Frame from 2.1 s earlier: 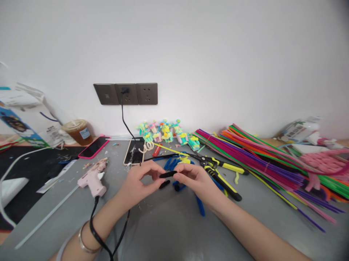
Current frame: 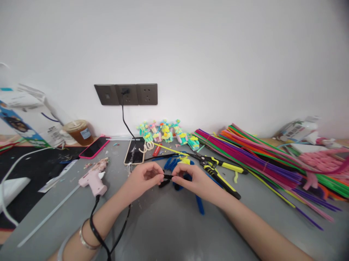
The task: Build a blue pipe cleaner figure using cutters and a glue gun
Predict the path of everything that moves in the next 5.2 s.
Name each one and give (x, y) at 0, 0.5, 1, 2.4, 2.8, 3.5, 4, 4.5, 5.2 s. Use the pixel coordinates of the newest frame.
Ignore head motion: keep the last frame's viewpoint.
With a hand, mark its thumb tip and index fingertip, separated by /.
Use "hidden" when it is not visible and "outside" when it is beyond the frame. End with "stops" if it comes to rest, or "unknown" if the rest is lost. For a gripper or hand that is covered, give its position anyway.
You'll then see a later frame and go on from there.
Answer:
folded blue pipe cleaner piece: (190, 175) (190, 175) (190, 175) (190, 175) (190, 175) (190, 175) (188, 171) (182, 163) (172, 181)
left hand: (164, 176)/(162, 177) (163, 175)/(164, 174) (161, 172)/(162, 173) (159, 170)/(161, 171) (160, 170)/(162, 171) (159, 171)/(157, 178) (156, 167)/(149, 176) (162, 172)/(162, 172) (165, 178)/(165, 181)
right hand: (171, 178)/(173, 181) (173, 174)/(175, 177) (172, 175)/(174, 178) (170, 176)/(174, 181) (172, 173)/(175, 177) (194, 153)/(201, 161) (195, 172)/(197, 176) (184, 164)/(190, 166) (175, 178)/(178, 179)

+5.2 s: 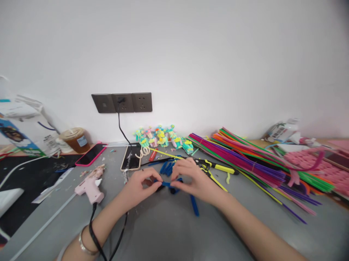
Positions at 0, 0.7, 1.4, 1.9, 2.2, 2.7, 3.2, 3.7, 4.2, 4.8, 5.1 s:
folded blue pipe cleaner piece: (167, 184) (162, 180) (157, 176) (153, 172) (155, 176) (160, 175) (167, 177) (164, 174) (163, 179) (163, 181) (164, 177)
yellow pipe cleaner figure: (178, 167) (179, 168) (188, 154) (210, 141) (185, 159) (180, 161) stops
left hand: (160, 182)/(161, 185) (158, 177)/(157, 179) (153, 175)/(153, 177) (151, 172)/(150, 172) (152, 169)/(151, 175) (155, 174)/(156, 174) (158, 178)/(159, 178) (160, 180)/(159, 175) (160, 181)/(161, 178) (160, 182)/(162, 177) (158, 179)/(157, 177)
right hand: (170, 182)/(173, 183) (186, 168)/(179, 165) (191, 149)/(189, 148) (217, 135)/(213, 138) (185, 155)/(185, 151) (185, 159)/(183, 153) (166, 180)/(169, 184) (169, 171)/(172, 178) (166, 178)/(172, 188) (167, 179)/(174, 192) (175, 166)/(170, 177)

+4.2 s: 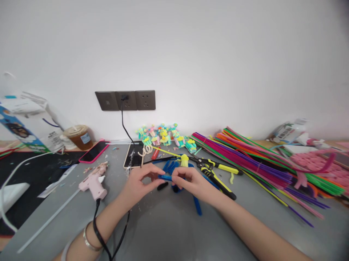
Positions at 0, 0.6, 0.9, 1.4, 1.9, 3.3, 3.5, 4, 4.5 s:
right hand: (169, 177)/(175, 187) (170, 177)/(177, 190) (179, 165)/(173, 176) (173, 175)/(173, 177) (171, 178)/(173, 178) (174, 178)/(165, 179) (175, 178)/(164, 180) (177, 177)/(165, 178) (177, 177)/(167, 179)

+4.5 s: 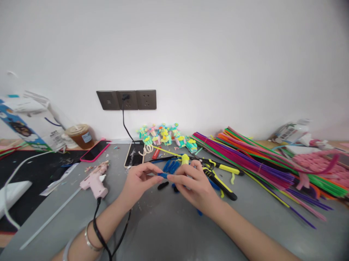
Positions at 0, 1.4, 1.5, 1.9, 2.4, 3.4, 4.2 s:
folded blue pipe cleaner piece: (163, 175) (165, 167) (165, 167) (166, 169) (161, 165) (153, 158) (154, 160)
pink hot glue gun: (95, 181) (95, 181) (94, 179) (95, 177) (158, 138) (190, 170) (189, 171)
left hand: (162, 178)/(161, 175) (159, 167)/(156, 166) (159, 168)/(157, 167) (161, 170)/(158, 169) (156, 161)/(157, 156) (151, 162)/(149, 162) (151, 164)/(152, 164)
right hand: (178, 176)/(168, 179) (83, 194)/(88, 179) (88, 195)/(94, 175) (98, 189)/(104, 171) (146, 151)/(148, 162) (183, 173)/(176, 183) (182, 174)/(176, 185)

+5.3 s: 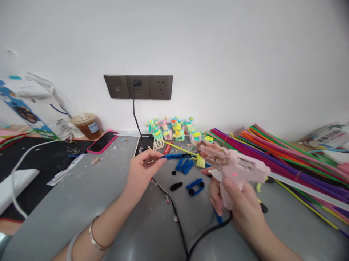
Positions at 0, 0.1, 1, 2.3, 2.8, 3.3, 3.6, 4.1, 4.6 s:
folded blue pipe cleaner piece: (172, 156) (174, 158) (188, 183) (188, 182) (189, 182) (187, 183) stops
pink hot glue gun: (236, 168) (235, 165) (217, 166) (218, 168) (219, 169) (218, 171) stops
left hand: (165, 160)/(162, 160) (167, 161)/(164, 162) (184, 183)/(181, 181) (178, 181)/(182, 181) (177, 181)/(182, 182) (179, 186)/(184, 180) (180, 185)/(183, 183) (178, 185)/(178, 189) (176, 184)/(178, 188)
right hand: (223, 175)/(208, 184) (223, 172)/(208, 183) (193, 180)/(202, 191) (191, 181)/(203, 187) (194, 182)/(204, 186) (194, 183)/(205, 187) (194, 184)/(205, 187) (193, 184)/(202, 187) (192, 184)/(202, 189)

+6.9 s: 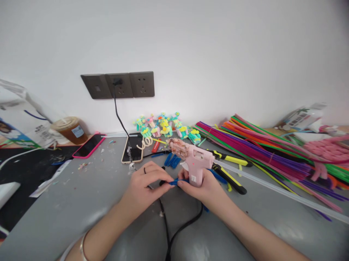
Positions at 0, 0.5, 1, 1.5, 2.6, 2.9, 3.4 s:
folded blue pipe cleaner piece: (173, 183) (173, 185) (172, 186) (173, 185) (154, 154) (152, 152) (151, 158)
pink hot glue gun: (195, 160) (194, 160) (193, 160) (193, 160) (201, 154) (198, 160) (193, 167)
left hand: (171, 181)/(172, 182) (174, 186)/(175, 185) (173, 186)/(174, 186) (172, 186)/(174, 183) (145, 157)/(144, 156) (144, 155)/(143, 154) (149, 159)/(151, 159)
right hand: (177, 182)/(188, 181) (175, 186)/(186, 183) (173, 186)/(184, 185) (174, 186)/(186, 184) (192, 160)/(185, 160) (198, 163)/(181, 170) (193, 172)/(179, 184)

